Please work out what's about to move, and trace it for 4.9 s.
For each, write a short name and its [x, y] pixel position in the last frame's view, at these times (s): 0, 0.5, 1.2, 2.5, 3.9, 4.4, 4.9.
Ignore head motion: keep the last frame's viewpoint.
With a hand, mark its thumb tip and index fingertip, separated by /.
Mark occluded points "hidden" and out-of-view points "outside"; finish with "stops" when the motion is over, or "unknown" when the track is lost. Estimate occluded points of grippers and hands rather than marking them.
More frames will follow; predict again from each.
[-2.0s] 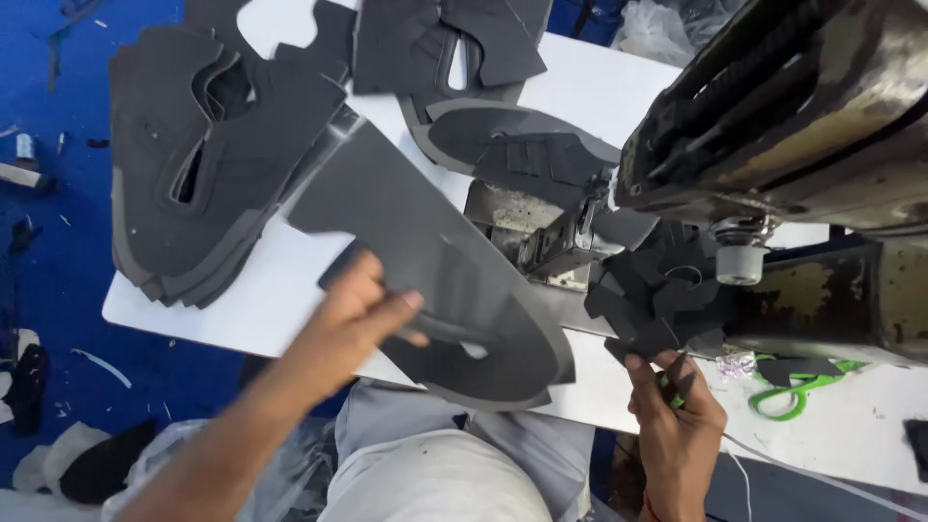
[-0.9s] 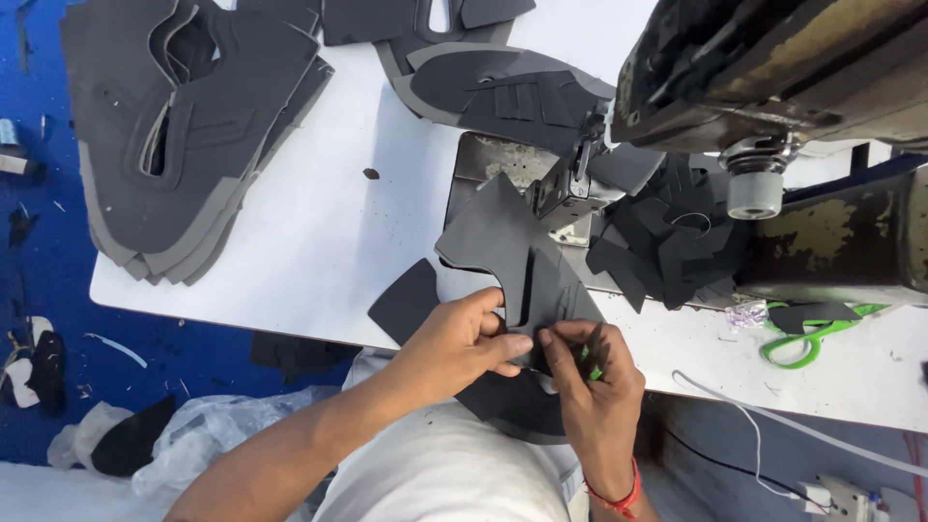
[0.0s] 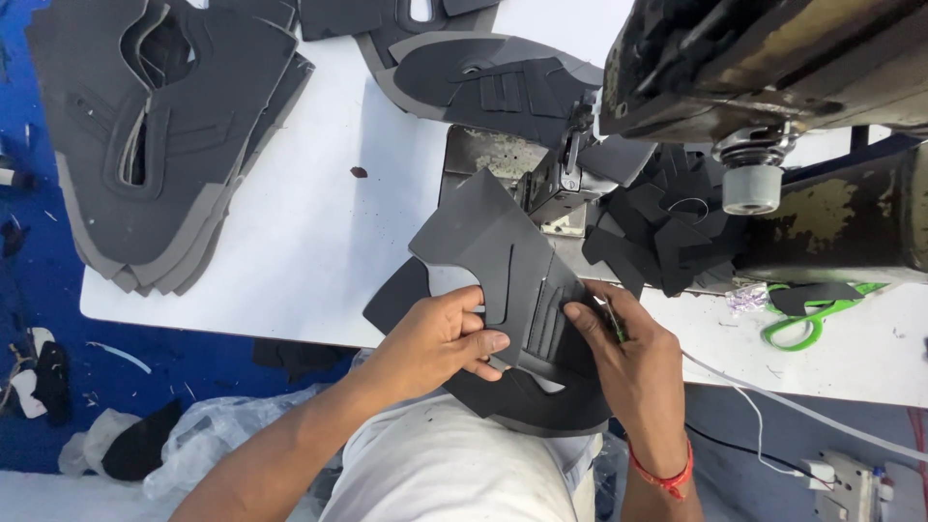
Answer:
black shoe upper with grey edge: [505, 312] [514, 289] [525, 220] [552, 154] [549, 128] [530, 125] [530, 125]
black shoe upper with grey edge: [496, 90] [496, 90] [496, 90] [496, 90] [493, 29] [448, 98] [360, 74]
small black fabric strip: [518, 307] [534, 285] [546, 213] [566, 120] hidden hidden hidden
green thread snips: [613, 322] [610, 281] [631, 197] hidden hidden hidden [482, 192]
left hand: [505, 336]/[515, 316] [522, 318]/[520, 303] [531, 253]/[504, 251] [552, 157]/[527, 154] [495, 37]/[467, 26] [464, 215]/[479, 95] [441, 112]/[383, 100]
right hand: [571, 308]/[586, 287] [553, 280]/[603, 268] [561, 208]/[628, 191] [655, 152]/[619, 121] [781, 115]/[790, 74] [630, 225]/[626, 227] [447, 187]/[493, 166]

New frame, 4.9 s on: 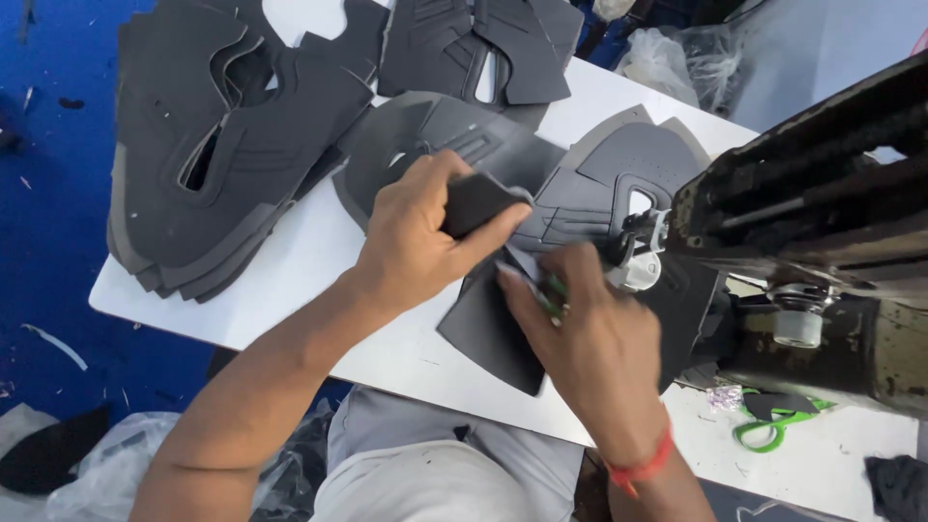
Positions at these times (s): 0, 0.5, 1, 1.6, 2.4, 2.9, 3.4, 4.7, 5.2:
black shoe upper with grey edge: [587, 239] [587, 239] [600, 219] [574, 234] [582, 247] [570, 270] [575, 249] [589, 184] [587, 157]
black shoe upper with grey edge: [442, 160] [468, 39] [452, 35] stops
green thread snips: [539, 286] [577, 367] [630, 305] [676, 365] [638, 340] [692, 286] [700, 280] [704, 306] [637, 331]
left hand: [520, 215]/[472, 196] [552, 167]/[517, 67] [576, 233]/[574, 211] [554, 279]/[558, 285] [606, 223]/[616, 190] [607, 278]/[591, 241] [612, 235]/[616, 202] [586, 240]/[596, 184] [602, 194]/[611, 141]
right hand: [508, 276]/[553, 264] [536, 346]/[556, 345] [599, 276]/[584, 291] [651, 329]/[675, 311] [605, 315]/[632, 308] [639, 277]/[678, 250] [639, 284]/[660, 251] [652, 277]/[673, 272] [681, 267]/[673, 248]

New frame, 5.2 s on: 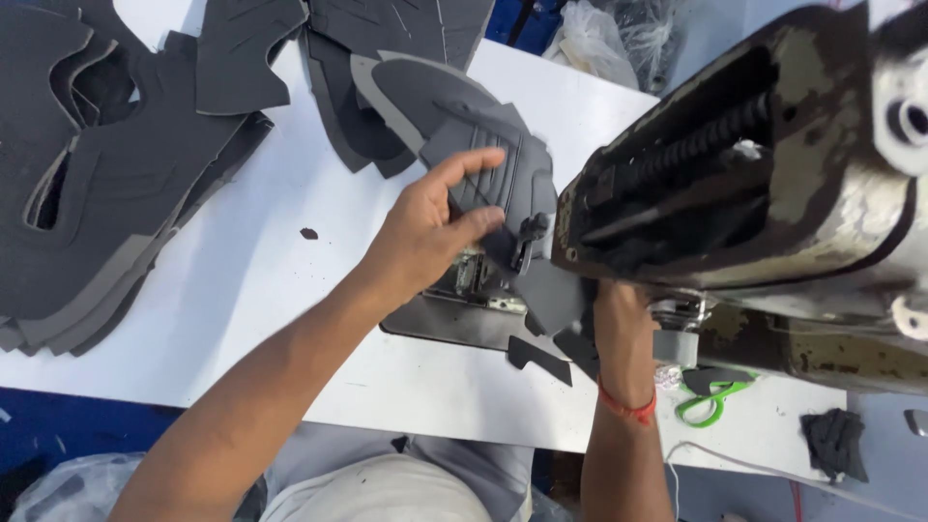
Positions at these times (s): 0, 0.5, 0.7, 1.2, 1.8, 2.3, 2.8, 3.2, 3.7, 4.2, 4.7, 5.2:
black shoe upper with grey edge: [486, 174] [471, 189] [472, 167] stops
black shoe upper with grey edge: [75, 167] [75, 167] [75, 167] [95, 184] [373, 342] [451, 426] [448, 430] [455, 432] [461, 416] [474, 375] [486, 338] [496, 301]
small black fabric strip: [539, 358] [513, 362] [512, 364] [532, 381] [589, 416] [496, 424] [490, 421] [473, 419] [478, 400] [496, 356] [508, 322] [519, 282]
green thread snips: [559, 347] [520, 363] [520, 369] [561, 419] [629, 480] [545, 473] [534, 477] [559, 441] [565, 435] [566, 364] [577, 317] [593, 289]
left hand: [501, 215]/[507, 157] [457, 230]/[450, 178] [241, 165]/[268, 144] [159, 197]/[109, 130] [351, 394]/[340, 386] [459, 423]/[444, 446] [472, 466]/[445, 456] [457, 455]/[436, 453] [458, 436]/[437, 423] [482, 405]/[462, 397] [498, 366]/[477, 365] [509, 319]/[482, 321]
right hand: [602, 272]/[592, 255] [513, 370]/[526, 347] [513, 376]/[524, 356] [530, 408]/[540, 387] [590, 447]/[600, 439] [502, 450]/[522, 421] [493, 452]/[514, 420] [535, 427]/[544, 398] [531, 414]/[543, 393] [510, 359]/[570, 351] [518, 321]/[580, 315] [529, 280]/[574, 286]

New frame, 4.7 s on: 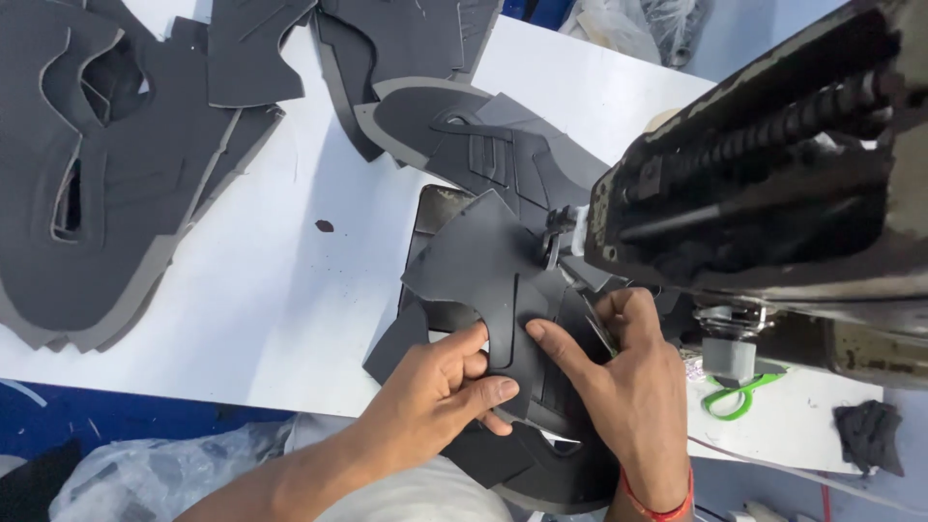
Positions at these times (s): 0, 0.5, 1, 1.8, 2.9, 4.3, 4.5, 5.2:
black shoe upper with grey edge: [486, 145] [486, 145] [486, 145] [486, 145] [446, 159] [335, 41] outside outside
black shoe upper with grey edge: [500, 348] [514, 307] [527, 291] [536, 261] [535, 251] [526, 247] [526, 247] [511, 243]
small black fabric strip: [525, 331] [537, 286] [541, 269] [559, 190] hidden hidden hidden hidden
green thread snips: [602, 326] [620, 293] [650, 316] hidden hidden [453, 328] [548, 389] [603, 347]
left hand: [513, 380]/[491, 377] [526, 328]/[496, 329] [531, 320]/[518, 307] [544, 246]/[513, 251] [412, 274]/[406, 217] [460, 152]/[400, 70] [501, 194]/[451, 95] [491, 288]/[492, 272]
right hand: [536, 329]/[605, 323] [548, 284]/[599, 289] [585, 298]/[638, 305] [634, 244]/[639, 215] [731, 308]/[720, 279] [407, 316]/[461, 310] [495, 352]/[511, 355] [586, 314]/[576, 314]

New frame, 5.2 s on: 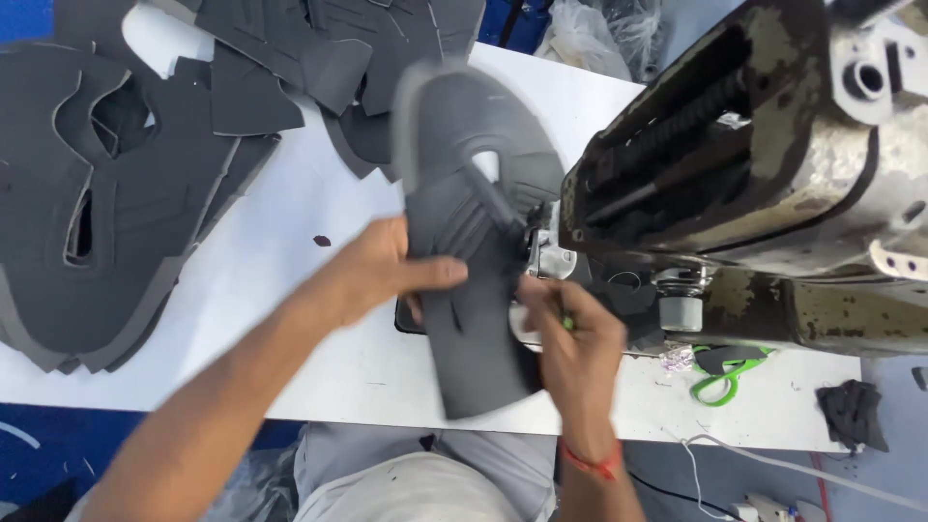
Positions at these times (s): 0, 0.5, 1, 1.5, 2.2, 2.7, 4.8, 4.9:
black shoe upper with grey edge: [471, 232] [464, 232] [480, 217] [481, 230] [477, 282] [480, 235] [503, 207] [494, 198]
green thread snips: [563, 316] [543, 337] [534, 333] [543, 328] [565, 302] [580, 284] hidden hidden
left hand: [459, 273]/[462, 263] [465, 275]/[461, 300] [478, 204]/[458, 211] [518, 215]/[528, 203] [511, 266]/[508, 225] [527, 225]/[543, 224] [470, 231]/[418, 150] [464, 229]/[407, 157]
right hand: [545, 288]/[537, 291] [513, 329]/[538, 286] [514, 316]/[536, 291] [518, 318]/[539, 290] [556, 270]/[567, 240] [541, 277]/[575, 281] outside [645, 491]/[648, 460]

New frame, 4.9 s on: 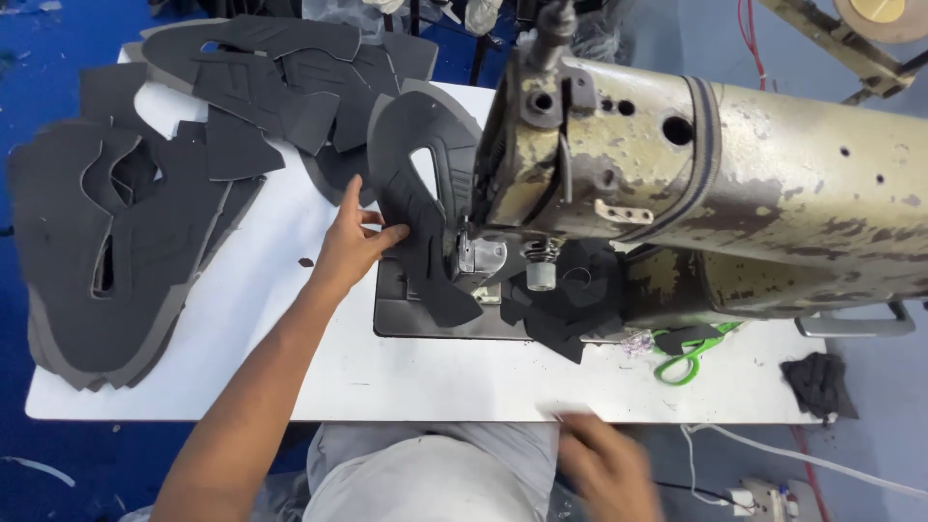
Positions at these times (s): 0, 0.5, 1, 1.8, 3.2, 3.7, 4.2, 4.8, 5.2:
black shoe upper with grey edge: [423, 203] [423, 265] stops
left hand: [405, 230]/[357, 178] [366, 319]/[359, 301] [363, 299]/[361, 304] [358, 287]/[356, 292] [358, 286]/[356, 293] [359, 286]/[356, 292] [369, 308]/[365, 311] [582, 454]/[577, 446] [618, 473]/[603, 462]
right hand: [568, 440]/[575, 416] [537, 279]/[523, 285] [539, 265]/[539, 259] [516, 269]/[529, 257] [538, 256]/[522, 242] [510, 265]/[506, 258] [537, 308]/[548, 281] [605, 436]/[613, 412] [815, 394]/[803, 381]

